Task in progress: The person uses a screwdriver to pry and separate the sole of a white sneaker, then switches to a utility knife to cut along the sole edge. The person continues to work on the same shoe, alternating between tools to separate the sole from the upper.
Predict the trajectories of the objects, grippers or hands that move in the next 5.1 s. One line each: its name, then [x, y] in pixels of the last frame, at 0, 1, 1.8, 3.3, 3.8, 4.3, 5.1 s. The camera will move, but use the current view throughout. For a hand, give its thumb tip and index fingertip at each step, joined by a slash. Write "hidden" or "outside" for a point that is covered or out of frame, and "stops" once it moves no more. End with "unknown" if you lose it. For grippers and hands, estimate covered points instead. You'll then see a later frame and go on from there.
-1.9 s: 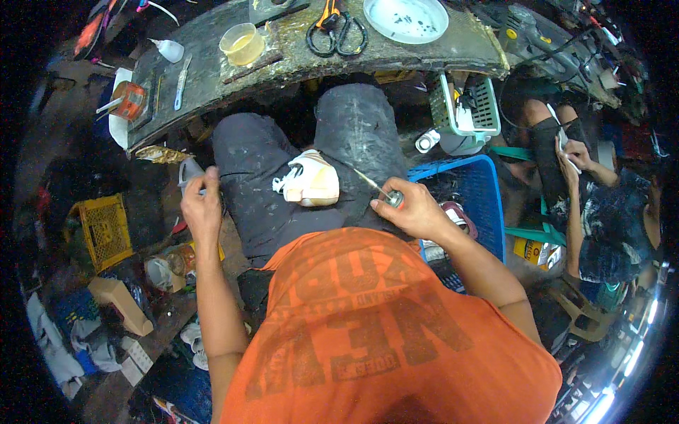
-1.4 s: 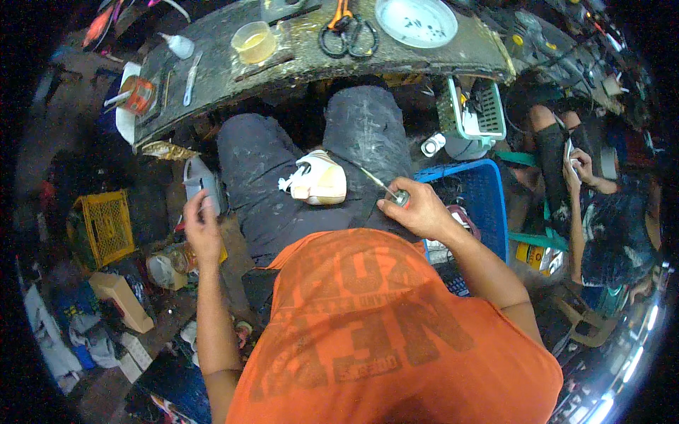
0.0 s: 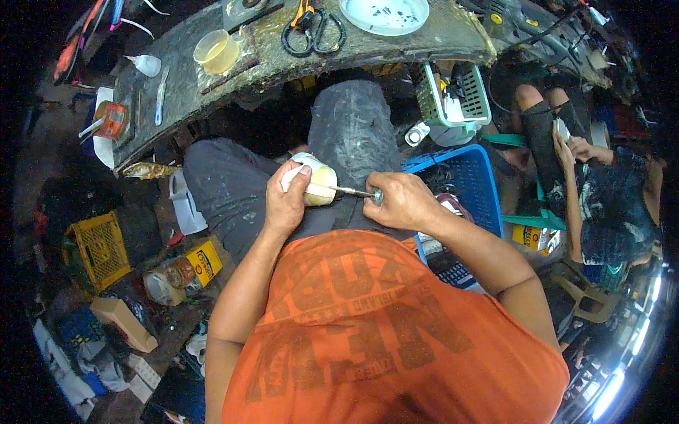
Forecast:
white sneaker with orange stripes: [316, 180] [317, 180] [317, 180] [332, 156] stops
screwdriver with orange handle: [372, 195] [372, 189] [375, 192] [406, 170] [394, 170] stops
left hand: [306, 168]/[307, 179] [306, 169]/[308, 181] [308, 175]/[306, 185] [361, 115]/[348, 127] [347, 116]/[347, 124] stops
right hand: [369, 201]/[374, 191] [370, 196]/[376, 186] [372, 198]/[377, 187] [391, 176]/[396, 177] [384, 175]/[385, 178] stops

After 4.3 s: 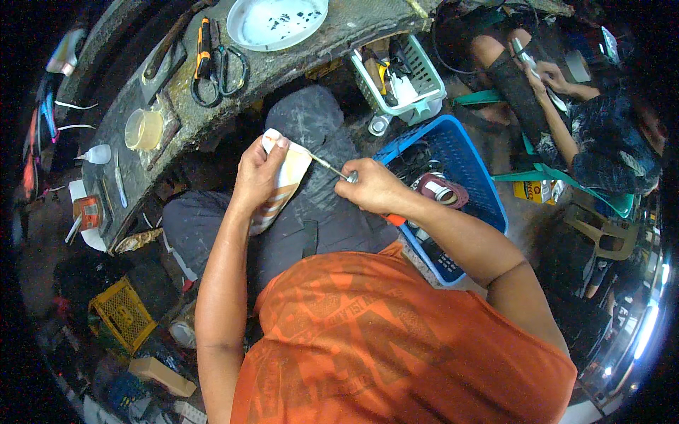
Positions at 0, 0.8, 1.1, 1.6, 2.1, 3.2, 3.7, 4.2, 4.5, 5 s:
white sneaker with orange stripes: [283, 181] [285, 180] [285, 180] [273, 194] [280, 198] [266, 203] [273, 205] stops
screwdriver with orange handle: [348, 177] [348, 175] [347, 174] [353, 172] [344, 174] [337, 173] [335, 172] [334, 173] [332, 178] [331, 180]
left hand: [284, 140]/[289, 149] [286, 140]/[290, 147] [286, 139]/[290, 147] [280, 139]/[276, 154] [284, 157]/[287, 161] [272, 161]/[274, 173] [270, 163]/[280, 174] stops
right hand: [339, 187]/[345, 185] [339, 186]/[346, 185] [336, 184]/[343, 185] [342, 185]/[350, 178] [338, 184]/[351, 177] [331, 184]/[342, 172] [330, 181]/[346, 169] [329, 182]/[343, 169] stops

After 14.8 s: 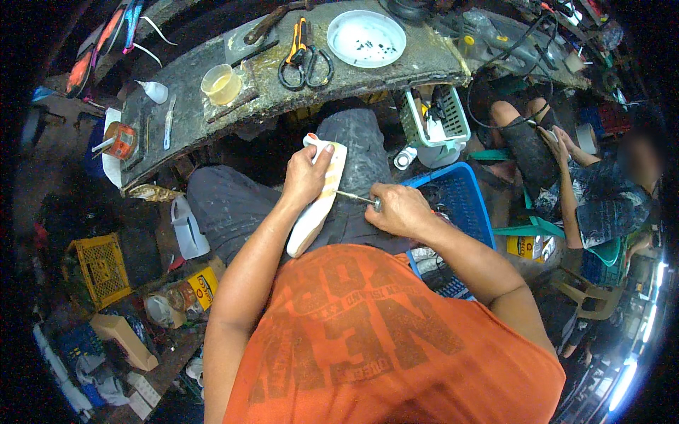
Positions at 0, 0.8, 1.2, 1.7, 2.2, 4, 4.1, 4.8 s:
white sneaker with orange stripes: [324, 193] [317, 183] [325, 188] [328, 188] [329, 188] [310, 167] stops
screwdriver with orange handle: [373, 202] [379, 204] [374, 200] [375, 202] [378, 205] [369, 202] [370, 203] [358, 204]
left hand: [330, 147]/[319, 166] [317, 132]/[316, 144] [336, 145]/[324, 148] [340, 145]/[323, 148] [342, 147]/[322, 147] [312, 217]/[293, 185] [310, 215]/[292, 185] [315, 216]/[305, 186]
right hand: [370, 208]/[380, 200] [376, 212]/[384, 202] [370, 207]/[379, 197] [374, 207]/[378, 197] [374, 212]/[381, 202] [358, 213]/[367, 204] [359, 213]/[367, 204] [353, 213]/[361, 203]

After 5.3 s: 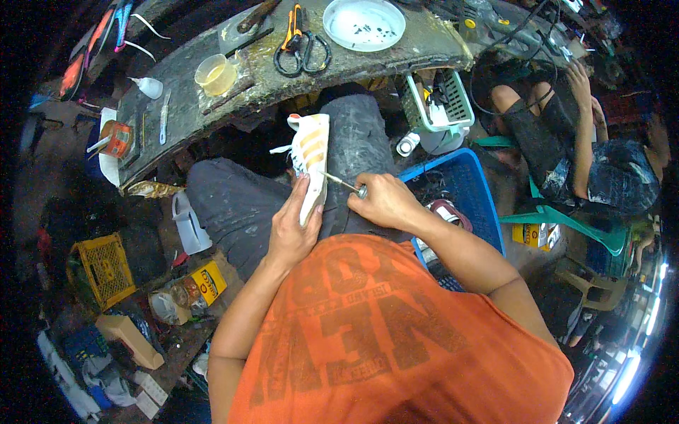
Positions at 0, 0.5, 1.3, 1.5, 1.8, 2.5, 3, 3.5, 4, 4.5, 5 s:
screwdriver with orange handle: [358, 191] [357, 192] [358, 191] [357, 188] [358, 186] [358, 197] [370, 183] [362, 188] [363, 195] [361, 195] [361, 203]
left hand: [317, 208]/[305, 177] [316, 209]/[307, 181] [317, 208]/[306, 178] [317, 208]/[306, 178] [317, 209]/[306, 179] [320, 206]/[312, 176] [321, 190]/[312, 162] [330, 206]/[320, 177] [320, 204]/[315, 176] stops
right hand: [353, 197]/[363, 192] [353, 199]/[360, 190] [353, 198]/[361, 191] [351, 195]/[361, 188] [351, 193]/[361, 187] [353, 204]/[362, 194] [360, 191]/[367, 184] [355, 195]/[362, 188] [358, 202]/[364, 195] [357, 203]/[363, 195] [356, 211]/[361, 200]

